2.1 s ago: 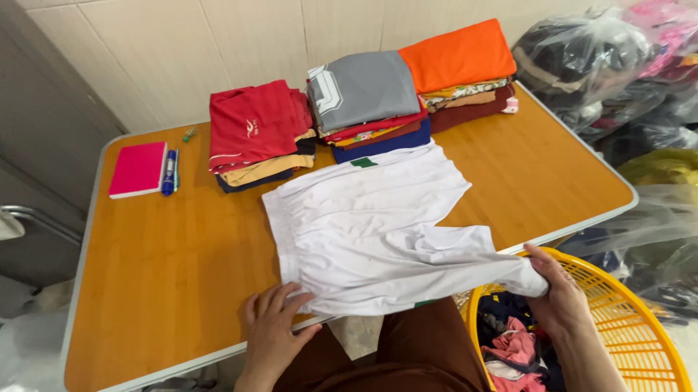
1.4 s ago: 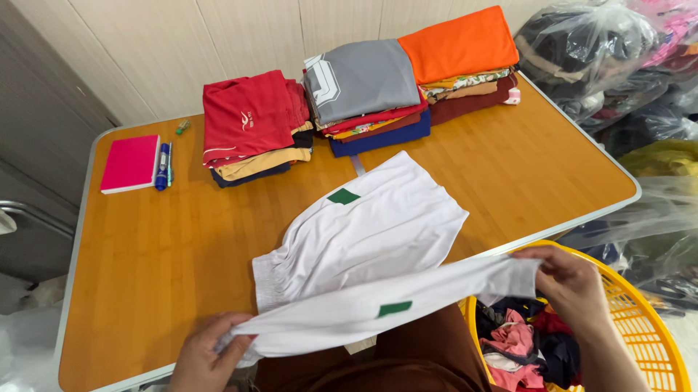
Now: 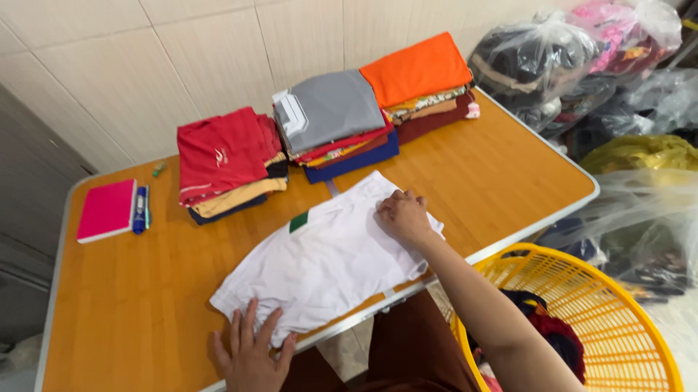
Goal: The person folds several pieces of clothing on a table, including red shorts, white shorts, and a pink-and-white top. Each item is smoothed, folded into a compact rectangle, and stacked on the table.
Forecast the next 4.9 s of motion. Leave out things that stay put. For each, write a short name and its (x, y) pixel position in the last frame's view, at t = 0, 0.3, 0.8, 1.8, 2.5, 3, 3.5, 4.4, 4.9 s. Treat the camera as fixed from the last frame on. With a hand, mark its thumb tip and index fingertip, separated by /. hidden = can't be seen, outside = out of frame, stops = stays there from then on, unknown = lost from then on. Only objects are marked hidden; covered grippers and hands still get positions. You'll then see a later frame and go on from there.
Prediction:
white shorts with green patches: (329, 257) (333, 266) (331, 268) (335, 270) (333, 259) (340, 264) (344, 256) (341, 255) (344, 262)
left hand: (292, 337)/(278, 312) (297, 347)/(283, 320) (238, 318)/(193, 305) (238, 301)/(226, 296) (271, 326)/(242, 295) (276, 350)/(269, 314) (275, 328)/(272, 318) (279, 332)/(272, 316) (267, 327)/(264, 318)
right hand: (383, 216)/(382, 214) (380, 200)/(381, 164) (398, 206)/(402, 201) (375, 198)/(382, 192) (414, 232)/(416, 209) (429, 283)/(429, 270) (438, 302)/(439, 298) (404, 288)/(407, 281) (427, 313)/(427, 306)

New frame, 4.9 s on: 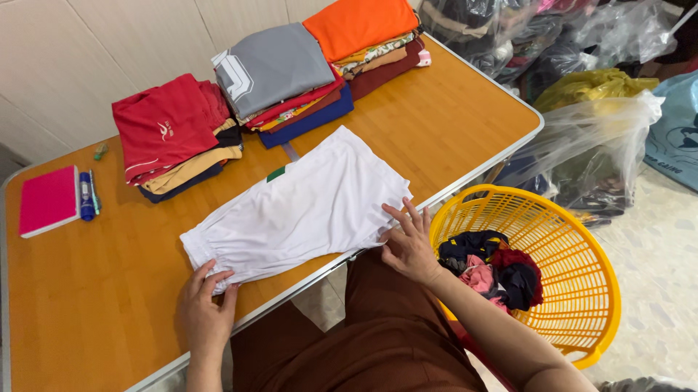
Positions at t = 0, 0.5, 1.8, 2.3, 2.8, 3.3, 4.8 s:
white shorts with green patches: (302, 213) (302, 212) (296, 212) (299, 215) (299, 220) (304, 214) (281, 213)
left hand: (233, 284)/(229, 276) (231, 283)/(228, 275) (231, 286)/(224, 275) (210, 281)/(179, 275) (224, 283)/(185, 281) (232, 291)/(227, 272) (176, 265)/(148, 255)
right hand: (387, 251)/(386, 244) (370, 244)/(375, 239) (402, 197)/(406, 192) (356, 244)/(361, 234) (361, 255)/(365, 245) (369, 226)/(374, 221) (374, 199)/(370, 181)

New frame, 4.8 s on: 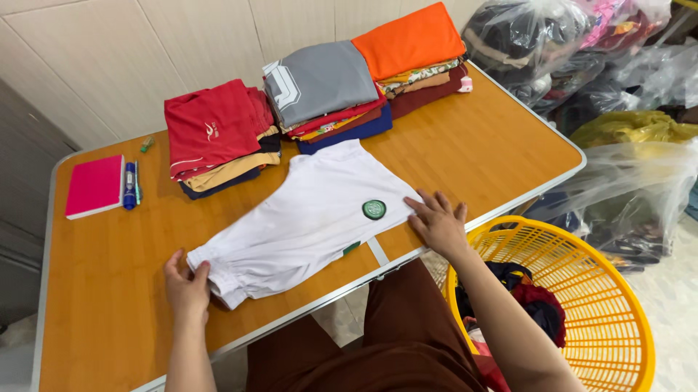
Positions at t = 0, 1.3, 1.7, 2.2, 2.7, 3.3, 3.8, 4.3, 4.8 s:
white shorts with green patches: (314, 223) (309, 236) (312, 236) (293, 219) (306, 229) (321, 228) (341, 225) (315, 220) (325, 226)
left hand: (207, 263)/(182, 250) (280, 233)/(265, 214) (291, 176)/(285, 173) (257, 265)/(245, 238) (233, 319)/(226, 305) (204, 299)/(192, 282) (194, 246)/(165, 219) (234, 265)/(228, 246) (245, 254)/(224, 226)
right hand: (409, 220)/(406, 201) (364, 167)/(368, 161) (357, 158)/(360, 156) (350, 215)/(344, 188) (415, 221)/(411, 214) (437, 185)/(434, 181) (422, 129)/(422, 107) (370, 224)/(374, 196) (361, 209)/(368, 179)

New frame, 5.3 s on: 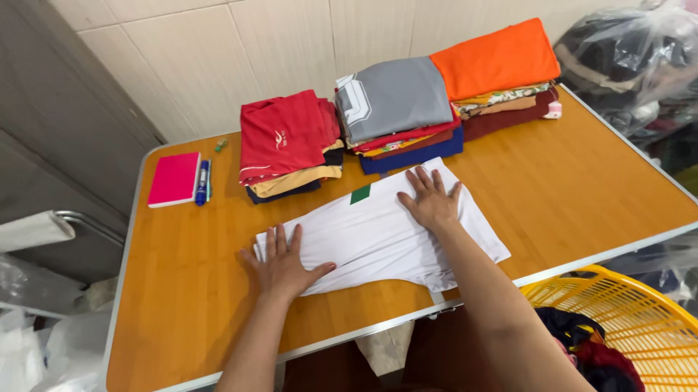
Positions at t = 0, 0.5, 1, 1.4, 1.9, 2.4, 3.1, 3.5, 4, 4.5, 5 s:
left hand: (334, 270)/(296, 229) (270, 239)/(251, 219) (292, 294)/(272, 266) (283, 302)/(269, 280) (278, 293)/(271, 288) (289, 295)/(269, 286) (273, 284)/(245, 267) (404, 286)/(402, 269) (423, 284)/(424, 253) stops
right hand: (400, 201)/(411, 176) (379, 239)/(391, 196) (381, 271)/(367, 239) (312, 321)/(307, 284) (306, 306)/(292, 289) (296, 342)/(299, 303) (486, 271)/(488, 263) (497, 233)/(501, 225) (509, 219)/(510, 212) (451, 274)/(464, 273) (475, 270)/(479, 260)

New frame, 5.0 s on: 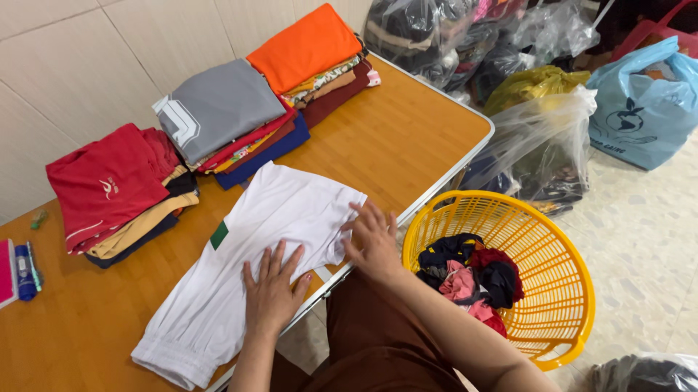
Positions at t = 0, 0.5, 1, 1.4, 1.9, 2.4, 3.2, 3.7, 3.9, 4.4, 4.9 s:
white shorts with green patches: (253, 256) (252, 261) (253, 254) (260, 254) (218, 278) (217, 284) (216, 281) (217, 282) (213, 279) (212, 286) (212, 290)
left hand: (308, 277)/(300, 246) (334, 274)/(332, 262) (339, 265)/(333, 251) (263, 337)/(243, 309) (217, 354)/(201, 334) (302, 315)/(298, 311) (300, 325)/(291, 305) (299, 327)/(291, 306) stops
right hand: (346, 243)/(347, 232) (343, 196)/(348, 184) (357, 194)/(358, 186) (370, 222)/(355, 197) (356, 260)/(342, 241) (353, 247)/(349, 238) (307, 202)/(310, 189) (302, 215)/(310, 211) (313, 210)/(316, 201) (339, 234)/(343, 230) (348, 250)/(332, 240)

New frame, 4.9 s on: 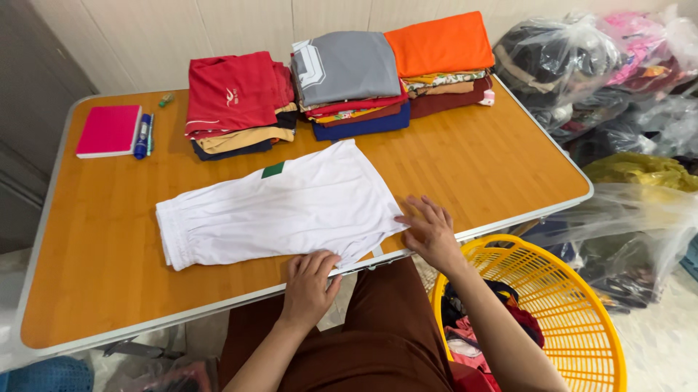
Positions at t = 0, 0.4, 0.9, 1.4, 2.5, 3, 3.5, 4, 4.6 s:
white shorts with green patches: (284, 211) (287, 214) (286, 212) (286, 214) (291, 211) (309, 212) (311, 219) (316, 221) (355, 202)
left hand: (340, 276)/(336, 259) (340, 274)/(337, 262) (340, 275)/(338, 265) (342, 276)/(337, 267) (267, 228)/(251, 211) (251, 302)/(233, 268) (233, 311)/(241, 279) (246, 250)/(247, 225) (387, 182)/(397, 171)
right hand: (407, 236)/(398, 220) (401, 235)/(395, 221) (405, 225)/(409, 221) (403, 248)/(396, 233) (364, 246)/(375, 207) (355, 231)/(348, 199) (322, 269)/(333, 237) (331, 280)/(329, 265) (349, 286)/(357, 258)

